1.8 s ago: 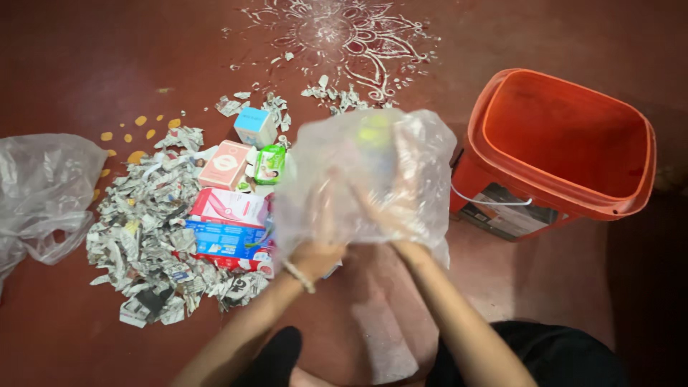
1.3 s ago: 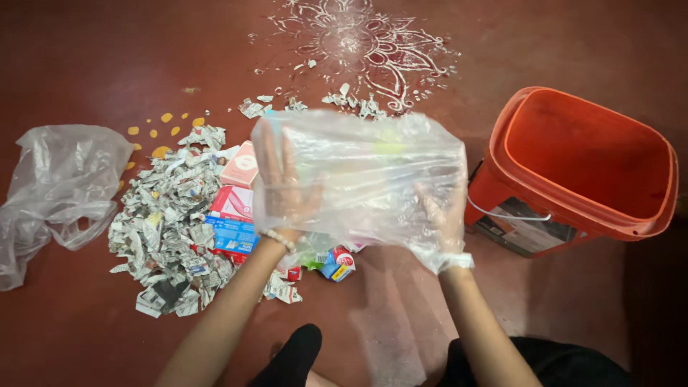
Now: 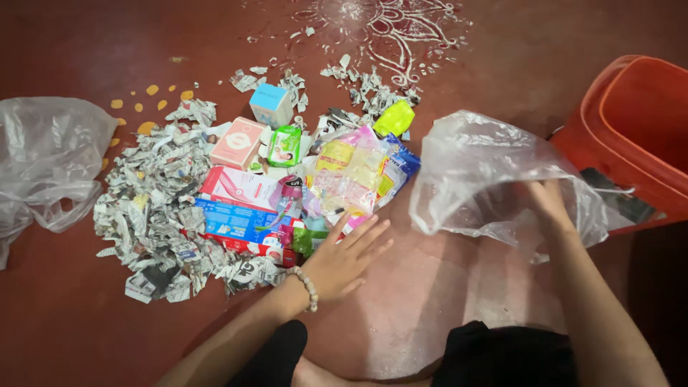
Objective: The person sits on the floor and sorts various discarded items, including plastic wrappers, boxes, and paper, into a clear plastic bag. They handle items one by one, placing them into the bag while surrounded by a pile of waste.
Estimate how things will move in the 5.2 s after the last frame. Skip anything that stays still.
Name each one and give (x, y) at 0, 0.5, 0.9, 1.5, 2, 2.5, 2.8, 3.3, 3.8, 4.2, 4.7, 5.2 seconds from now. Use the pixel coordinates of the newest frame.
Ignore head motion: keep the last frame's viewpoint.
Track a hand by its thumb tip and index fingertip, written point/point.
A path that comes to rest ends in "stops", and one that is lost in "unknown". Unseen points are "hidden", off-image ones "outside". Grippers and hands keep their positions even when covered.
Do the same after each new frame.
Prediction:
clear plastic bag: (500, 177) (463, 197) (462, 204) stops
large clear and yellow wrapper: (349, 174) (349, 174) (349, 174) (349, 174) (348, 161) (338, 145) (355, 119) (283, 158) (298, 150) (328, 232) (393, 241) (467, 280)
bunch of pink, green and yellow wrappers: (306, 215) (306, 215) (306, 215) (306, 215) (309, 199) (346, 186) stops
left hand: (364, 282)/(391, 239) (362, 293)/(386, 247) (352, 294)/(369, 253) (302, 250)/(268, 200) (293, 248)/(261, 208) (321, 230)/(308, 190) (328, 237)/(301, 198) (288, 169)/(260, 151) (291, 170)/(290, 164) (333, 219)/(326, 202) (351, 228)/(342, 202) (401, 282)/(394, 250)
right hand: (524, 168)/(522, 163) (432, 224)/(441, 208) (429, 243)/(414, 241) (317, 215)/(334, 173) (332, 212)/(339, 187) (348, 188)/(339, 171) (367, 173)/(356, 155) (338, 190)/(325, 191) (323, 205)/(372, 153) (308, 223)/(338, 170) (388, 214)/(380, 221) (451, 249)/(442, 238)

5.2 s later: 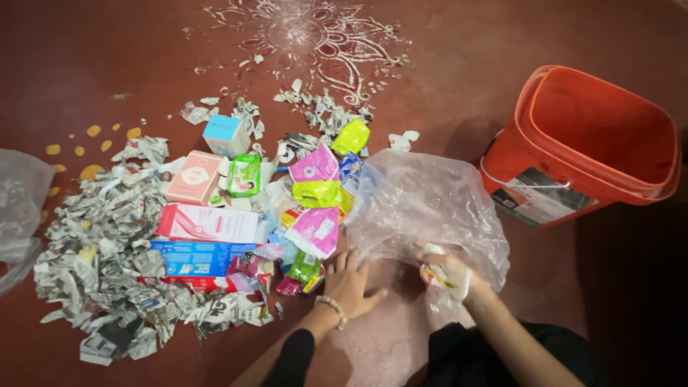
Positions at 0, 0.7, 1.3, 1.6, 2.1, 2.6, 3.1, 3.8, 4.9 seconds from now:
clear plastic bag: (428, 210) (431, 194) (429, 206) (468, 190) (436, 224) stops
large clear and yellow wrapper: (443, 285) (434, 235) (395, 208) (434, 194) (414, 218) stops
bunch of pink, green and yellow wrappers: (314, 220) (314, 220) (314, 220) (314, 220) (314, 220) (314, 216) (306, 214) (281, 237) (276, 260)
clear wrapper with yellow and red label: (296, 215) (296, 215) (296, 215) (296, 215) (296, 215) (296, 215) (296, 215) (296, 215) (313, 206)
left hand: (382, 295)/(372, 264) (376, 211)/(387, 181) (373, 233)/(371, 188) (398, 253)/(393, 196) (367, 259)/(351, 202) (305, 297)/(281, 255) (290, 276)/(262, 246) (281, 258)/(284, 251) (274, 255)/(266, 238)
right hand: (425, 257)/(416, 247) (434, 202)/(436, 191) (441, 167)/(427, 175) (481, 153)/(475, 151) (435, 275)/(426, 255) (309, 278)/(311, 219) (330, 252)/(325, 236) (294, 291)/(286, 265) (327, 226)/(329, 217)

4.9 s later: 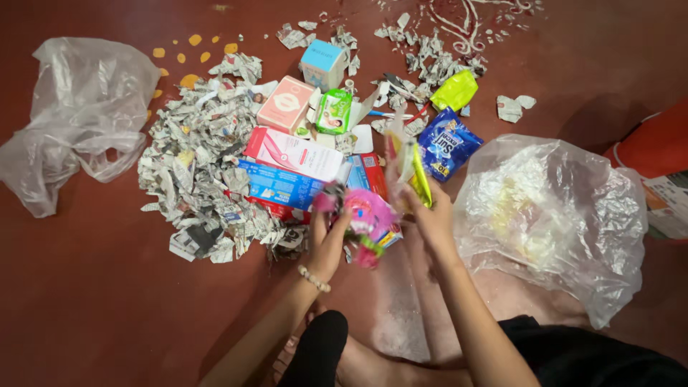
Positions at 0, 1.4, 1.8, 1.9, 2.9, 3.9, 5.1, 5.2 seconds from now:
bunch of pink, green and yellow wrappers: (360, 218) (375, 195) (393, 197) (392, 195) (382, 193) (396, 184) (432, 246) (478, 266)
clear wrapper with yellow and red label: (406, 167) (414, 167) (424, 177) (420, 176) (406, 168) (433, 180) hidden hidden
left hand: (348, 210)/(341, 189) (396, 196)/(386, 171) (392, 222)/(396, 160) (396, 225)/(393, 156) (400, 208)/(392, 187) (402, 175)/(395, 170) (374, 185)/(413, 198) (395, 211)/(421, 231)
right hand: (404, 189)/(407, 179) (383, 196)/(379, 179) (395, 196)/(378, 188) (396, 194)/(379, 183) (387, 200)/(368, 192) (420, 187)/(423, 148) (432, 253)/(431, 226) (474, 279)/(469, 246)

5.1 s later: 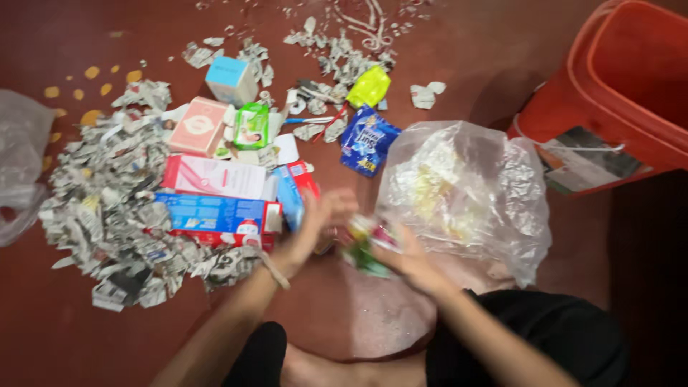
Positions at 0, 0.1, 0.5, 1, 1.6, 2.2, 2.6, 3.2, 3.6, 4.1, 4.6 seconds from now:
clear plastic bag: (464, 196) (464, 196) (468, 186) (443, 182) (441, 153) (465, 170) (444, 162) (444, 156) (447, 164) (460, 165) (460, 165)
bunch of pink, green and yellow wrappers: (368, 243) (415, 255) (437, 228) (393, 226) (418, 175) (442, 182) (429, 178) (418, 164) (456, 166) stops
left hand: (306, 192)/(351, 197) (336, 213)/(368, 228) (382, 227)/(404, 238) (382, 222)/(388, 212) (376, 220)/(378, 205) (397, 249)/(411, 231) (384, 223)/(395, 195) (372, 219)/(376, 183) (367, 219)/(378, 195) (318, 236)/(323, 217) (308, 292)/(310, 255)
right hand: (371, 249)/(369, 222) (416, 266)/(409, 235) (436, 244)/(434, 209) (395, 235)/(399, 205) (419, 162)/(438, 128) (434, 194)/(437, 162) (421, 198)/(431, 157) (411, 191)/(425, 166) (410, 254)/(432, 192) (341, 217)/(339, 192) (385, 192)/(390, 176)

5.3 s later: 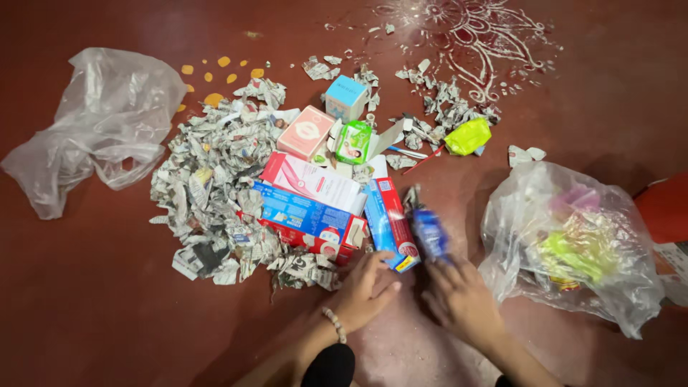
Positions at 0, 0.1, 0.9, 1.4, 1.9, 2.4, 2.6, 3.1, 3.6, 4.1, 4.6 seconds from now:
blue Surf Excel packet: (429, 234) (401, 249) (376, 304) (334, 260) (312, 228) (320, 222) (327, 225) (290, 230) (282, 227) (312, 238) (344, 232)
green soap wrapper: (354, 142) (354, 142) (354, 142) (354, 142) (349, 133) (339, 204) (343, 218) (315, 241) (290, 261) (314, 269) (348, 266)
neon yellow wrapper: (468, 135) (468, 135) (468, 135) (468, 135) (468, 135) (468, 135) (468, 135) (468, 135) (476, 132) (440, 194) (359, 239)
left hand: (397, 284)/(390, 251) (403, 283)/(387, 239) (373, 285)/(380, 285) (329, 220)/(331, 239) (301, 206)/(308, 201) (318, 189)/(334, 179) (344, 204)/(346, 197) (298, 209)/(293, 206) (288, 211)/(286, 217) (319, 216)/(313, 215) (355, 211)/(354, 213)
right hand: (427, 295)/(431, 261) (417, 316)/(412, 280) (381, 336)/(390, 317) (340, 183)/(343, 162) (343, 194)/(354, 165) (331, 257)/(334, 234) (329, 276)/(329, 249) (420, 187)/(434, 163) (427, 174)/(465, 148) (420, 243)/(454, 219) (349, 272)/(366, 250)

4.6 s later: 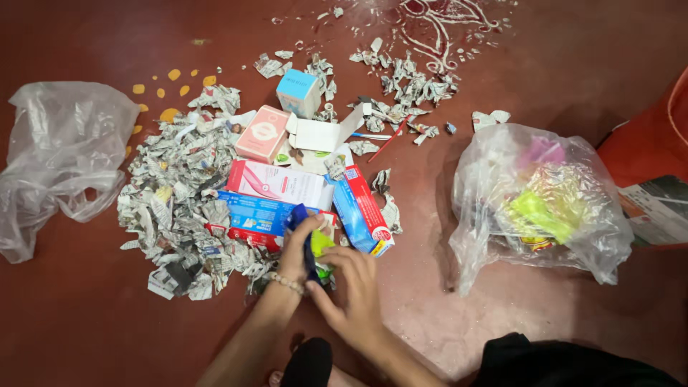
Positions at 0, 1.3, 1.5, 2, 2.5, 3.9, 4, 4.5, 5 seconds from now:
clear plastic bag: (540, 199) (540, 199) (540, 199) (540, 199) (540, 199) (541, 196) (543, 201) (505, 198) (482, 197)
blue Surf Excel packet: (304, 242) (363, 252) (372, 254) (398, 242) (407, 226) (494, 236) (495, 225) hidden hidden
neon yellow wrapper: (321, 245) (386, 252) (396, 256) hidden hidden (518, 233) (516, 216) (485, 171) (458, 179)
left hand: (318, 216)/(319, 219) (389, 262)/(373, 237) (400, 268)/(381, 215) (364, 199)/(397, 190) (394, 176)/(406, 197) (479, 243)/(489, 230) (483, 254)/(502, 240) (465, 231)/(471, 201) (456, 219)/(444, 167)
right hand: (312, 282)/(325, 257) (366, 283)/(370, 224) (365, 295)/(369, 231) (391, 214)/(375, 222) (410, 200)/(388, 198) (485, 243)/(504, 218) (487, 228)/(516, 198) (457, 184)/(463, 170) (447, 231)/(452, 185)

